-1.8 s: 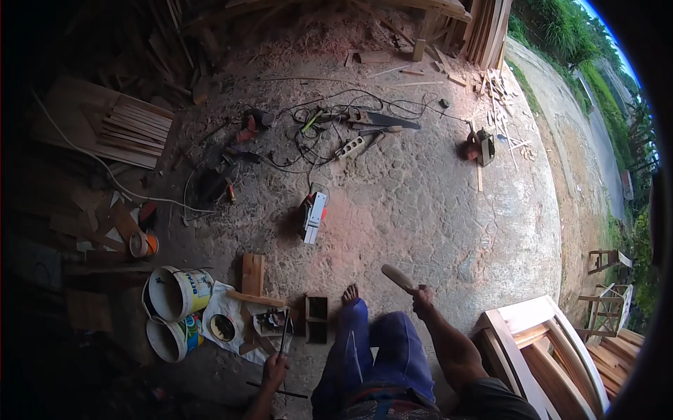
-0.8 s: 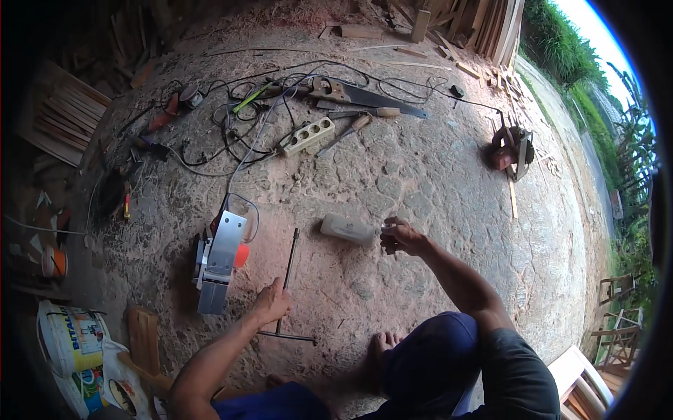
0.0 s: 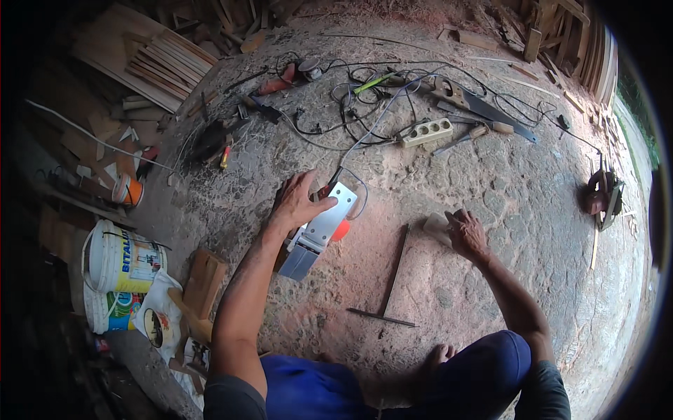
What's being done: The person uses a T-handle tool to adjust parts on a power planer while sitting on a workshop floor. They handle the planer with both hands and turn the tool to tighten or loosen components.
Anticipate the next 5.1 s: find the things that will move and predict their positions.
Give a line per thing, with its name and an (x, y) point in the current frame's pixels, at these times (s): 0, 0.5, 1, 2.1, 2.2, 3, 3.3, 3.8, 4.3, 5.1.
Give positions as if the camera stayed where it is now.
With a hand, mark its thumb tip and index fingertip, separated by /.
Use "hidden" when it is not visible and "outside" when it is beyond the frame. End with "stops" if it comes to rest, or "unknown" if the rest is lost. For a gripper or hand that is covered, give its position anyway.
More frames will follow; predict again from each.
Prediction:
T-handle socket wrench: (394, 278) (397, 276) (421, 268) (446, 220) (448, 222) (411, 221) (409, 226) (398, 224) (386, 219) (375, 219)
electric power planer: (318, 232) (325, 234) (317, 250) (350, 294) (354, 293) (354, 290) (355, 289) stops
left hand: (333, 204)/(315, 170) (316, 221)/(297, 201) (311, 255)/(286, 247) (357, 326)/(347, 306) (359, 325)/(350, 308) (374, 318)/(370, 311) (374, 321)/(372, 315) (371, 242)/(374, 226) (345, 150)/(356, 162) (354, 197)/(365, 183)
right hand: (452, 230)/(448, 214) (379, 319)/(381, 315) (426, 298)/(427, 295) (467, 188)/(469, 185) (466, 189)/(467, 185) (415, 182)/(421, 194) (412, 183)/(423, 201) (394, 177)/(409, 185) (382, 174)/(397, 176) (363, 167)/(365, 168)

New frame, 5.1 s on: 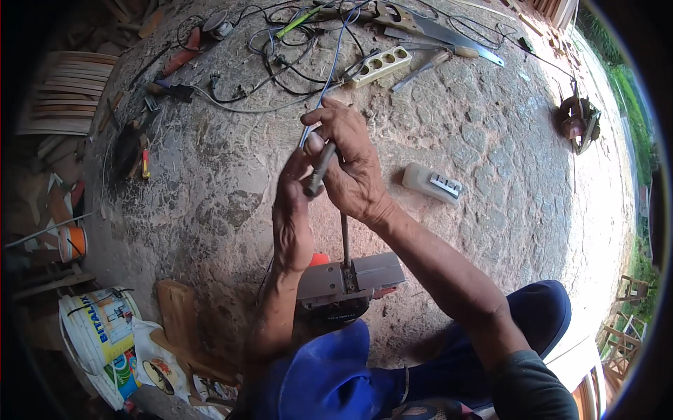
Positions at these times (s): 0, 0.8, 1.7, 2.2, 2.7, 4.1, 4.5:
T-handle socket wrench: (341, 205) (320, 195) (321, 193) (317, 195) (304, 187) (362, 162) (375, 204)
left hand: (306, 191)/(313, 159) (349, 224)/(346, 209) (348, 230)/(329, 228) (334, 233)/(330, 229) (328, 223)/(324, 227) (323, 239)/(320, 231) (219, 267)/(217, 265)
right hand: (307, 143)/(309, 142) (309, 174)/(290, 174) (295, 182)/(305, 149) (290, 188)/(296, 165) (284, 182)/(287, 155) (367, 131)/(350, 113) (401, 126)/(386, 81)

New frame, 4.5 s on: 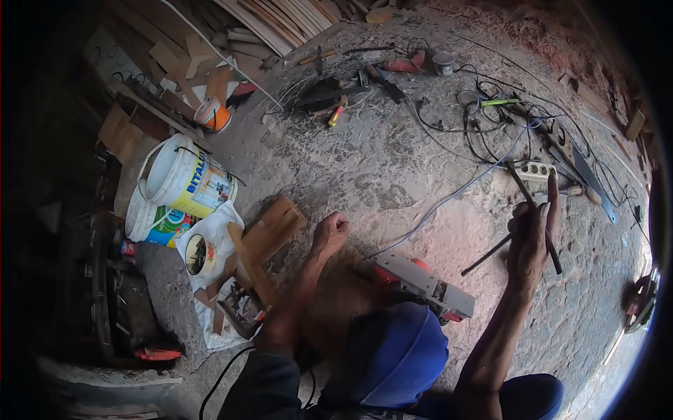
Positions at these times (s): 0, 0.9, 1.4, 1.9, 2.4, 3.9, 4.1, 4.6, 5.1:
T-handle socket wrench: (505, 239) (524, 210) (485, 234) (482, 230) (484, 221) (468, 232) stops
left hand: (345, 225)/(344, 223) (428, 238)/(434, 232) (449, 281)/(448, 280) (456, 197)/(472, 193) (455, 158)/(461, 178) (461, 273)/(454, 261) (453, 273)/(448, 268) (454, 277)/(444, 269) (450, 288)/(442, 277)
right hand: (541, 203)/(543, 180) (537, 188)/(541, 175) (500, 195)/(505, 206) (482, 190)/(493, 189) (476, 191)/(490, 194) (466, 210)/(475, 196) (465, 209)/(472, 196) (474, 203)/(476, 190) (473, 202)/(479, 188)

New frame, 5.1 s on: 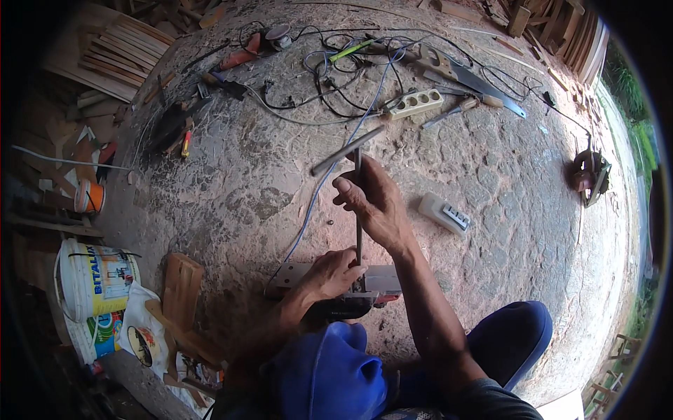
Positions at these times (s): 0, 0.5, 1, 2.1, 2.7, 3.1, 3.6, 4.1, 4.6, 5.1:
T-handle socket wrench: (359, 208) (368, 209) (362, 177) (388, 201) (374, 202) (364, 202) (349, 207) (358, 213) (355, 209) (352, 207)
left hand: (370, 270)/(358, 261) (362, 279)/(361, 267) (345, 239)/(347, 231) (372, 277)/(372, 274) (313, 129)/(339, 133) (291, 143)/(311, 143) (361, 253)/(364, 251) (365, 260)/(364, 253) (358, 264)/(356, 261) (362, 259)/(354, 255)
right hand: (341, 182)/(348, 156) (358, 166)/(355, 148) (381, 126)/(381, 88) (371, 153)/(392, 168) (360, 156)/(379, 149) (356, 166)/(368, 154) (338, 169)/(338, 153) (334, 195)/(349, 180) (329, 196)/(344, 171) (325, 195)/(337, 175)

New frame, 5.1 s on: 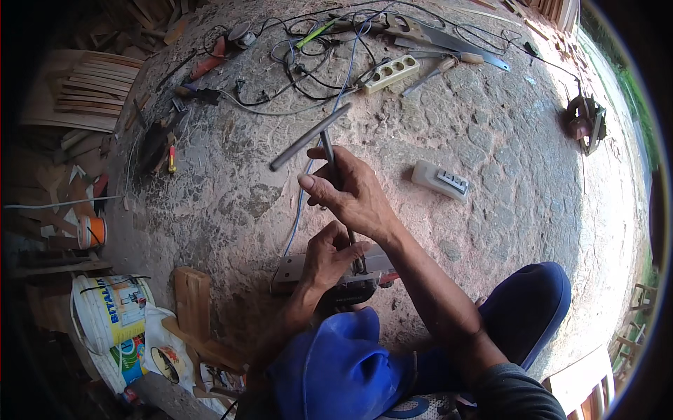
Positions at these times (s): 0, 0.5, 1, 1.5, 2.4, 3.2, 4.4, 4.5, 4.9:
T-handle socket wrench: (338, 189) (331, 186) (350, 206) (378, 166) (394, 162) (378, 156) (365, 150) (365, 157) (366, 171)
metal planer blade plate: hidden hidden hidden (358, 260) (353, 253) (187, 290) hidden hidden hidden
left hand: (360, 240)/(352, 238) (367, 253)/(361, 247) (360, 271)/(359, 256) (339, 235)/(345, 230) (345, 238)/(347, 235) (181, 304)/(177, 300) (360, 296)/(359, 281) stops
right hand: (302, 182)/(314, 159) (298, 183)/(311, 161) (326, 146)/(314, 149) (375, 115)/(353, 112) (405, 104)/(386, 98) (367, 108)/(361, 93) (348, 98)/(370, 105) (346, 101)/(370, 110) (345, 116)/(373, 128)

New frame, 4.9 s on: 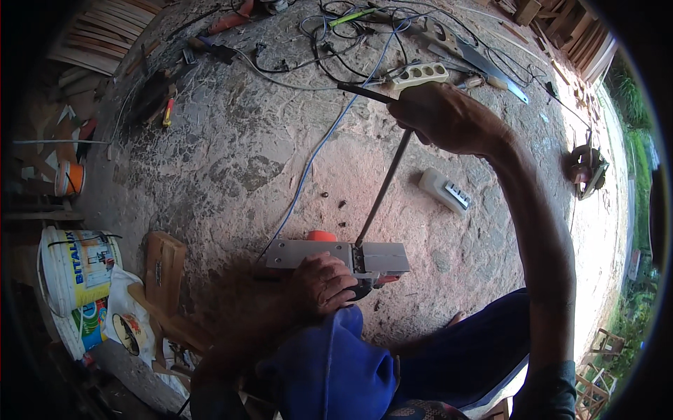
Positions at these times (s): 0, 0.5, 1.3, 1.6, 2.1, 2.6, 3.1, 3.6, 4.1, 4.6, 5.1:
T-handle socket wrench: (394, 168) (395, 170) (364, 164) (359, 162) (357, 168) (353, 166) (347, 172) (354, 171) (350, 173) (376, 159) (360, 167)
left hand: (350, 296)/(353, 282) (353, 297)/(356, 284) (314, 85)/(342, 80) (315, 85)/(333, 84) (345, 177)/(351, 155) (363, 206)/(355, 178) (353, 219)/(353, 219) (360, 221)/(361, 214) (359, 229)/(353, 225) (347, 231)/(347, 221) (367, 232)/(366, 229)
right hand: (390, 106)/(411, 126) (397, 111)/(415, 133) (356, 110)/(364, 111) (352, 113)/(360, 109) (361, 99)/(344, 94) (329, 155)/(352, 129) (319, 165)/(329, 140) (330, 154)/(336, 137) (335, 148)/(331, 136) (368, 125)/(371, 81) (346, 99)/(356, 87)

